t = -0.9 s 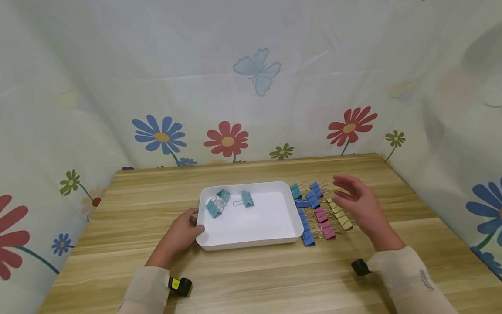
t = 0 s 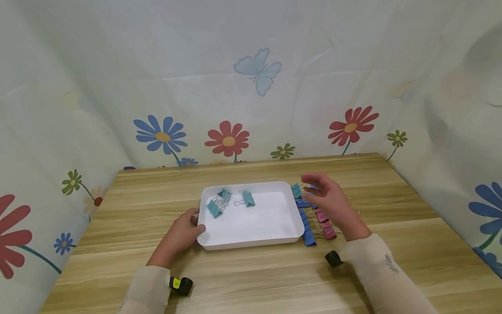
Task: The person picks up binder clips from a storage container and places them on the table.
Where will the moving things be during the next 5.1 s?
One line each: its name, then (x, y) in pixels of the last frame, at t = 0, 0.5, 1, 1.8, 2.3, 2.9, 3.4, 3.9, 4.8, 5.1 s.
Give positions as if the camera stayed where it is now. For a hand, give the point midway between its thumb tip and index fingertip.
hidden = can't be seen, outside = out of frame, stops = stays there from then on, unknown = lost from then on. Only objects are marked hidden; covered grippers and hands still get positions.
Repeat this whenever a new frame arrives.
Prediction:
teal binder clip: (249, 199) (249, 199) (249, 199) (249, 199) (249, 199) (249, 201) (252, 197) (258, 198) (270, 200) (283, 200)
right hand: (305, 185) (288, 183) (273, 180) (250, 180) (243, 186) (241, 192) (251, 187) (260, 190) (273, 190) (288, 190)

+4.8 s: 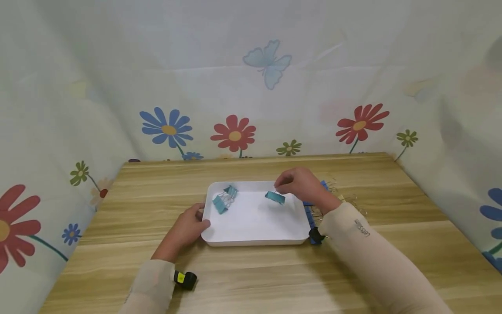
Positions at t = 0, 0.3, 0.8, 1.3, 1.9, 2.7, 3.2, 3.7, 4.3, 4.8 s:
teal binder clip: (275, 197) (290, 198) (325, 195) (351, 209) (362, 228) (351, 234) stops
right hand: (279, 188) (295, 188) (328, 190) (353, 203) (367, 223) (357, 236) (357, 236) (356, 235) (347, 219) (332, 209)

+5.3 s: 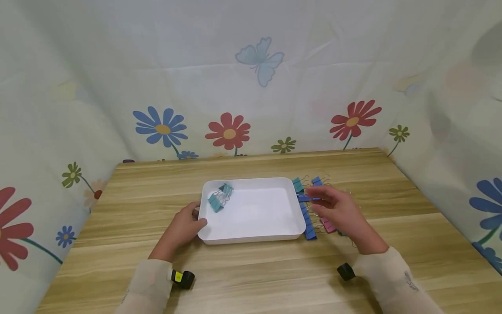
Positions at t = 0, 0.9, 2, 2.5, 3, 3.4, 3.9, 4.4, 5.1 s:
teal binder clip: (226, 189) (226, 189) (226, 189) (226, 189) (226, 189) (226, 189) (225, 186) (231, 186) (243, 189)
right hand: (311, 197) (286, 189) (258, 181) (246, 179) (232, 182) (227, 183) (224, 185) (228, 187) (241, 185)

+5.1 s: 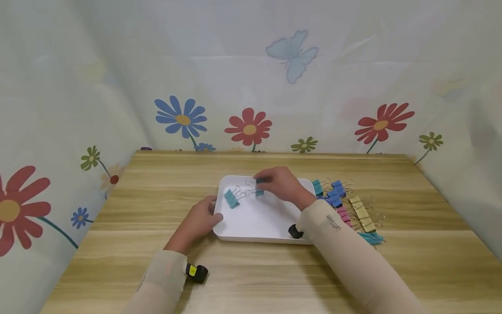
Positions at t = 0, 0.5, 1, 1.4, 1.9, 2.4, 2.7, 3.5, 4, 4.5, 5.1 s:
teal binder clip: (260, 188) (281, 182) (310, 180) (337, 178) (358, 178) (369, 181) (370, 188) stops
right hand: (259, 183) (282, 177) (311, 173) (338, 171) (361, 170) (370, 174) (371, 180) (366, 185) (369, 186) (369, 178) (352, 176)

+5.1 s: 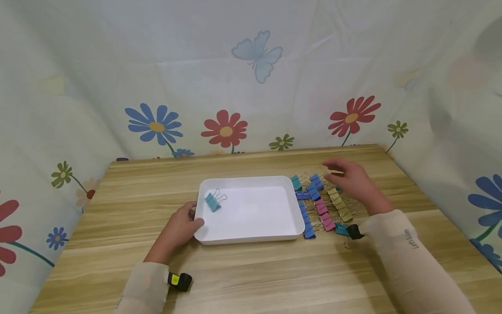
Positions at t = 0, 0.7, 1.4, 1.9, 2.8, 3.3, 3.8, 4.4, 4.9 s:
right hand: (326, 170) (298, 175) (276, 181) (262, 185) (236, 184) (223, 183) (219, 185) stops

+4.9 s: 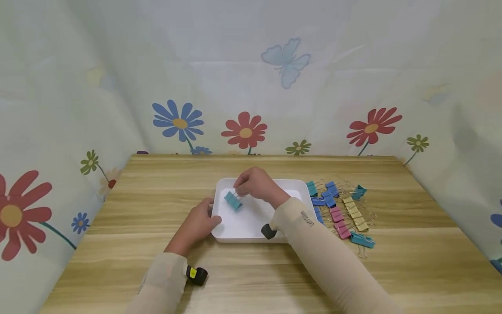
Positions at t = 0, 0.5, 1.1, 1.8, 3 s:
teal binder clip: (233, 201) (249, 194) (285, 193) (341, 205) (380, 234)
right hand: (240, 188) (258, 183) (297, 183) (354, 194) (394, 223)

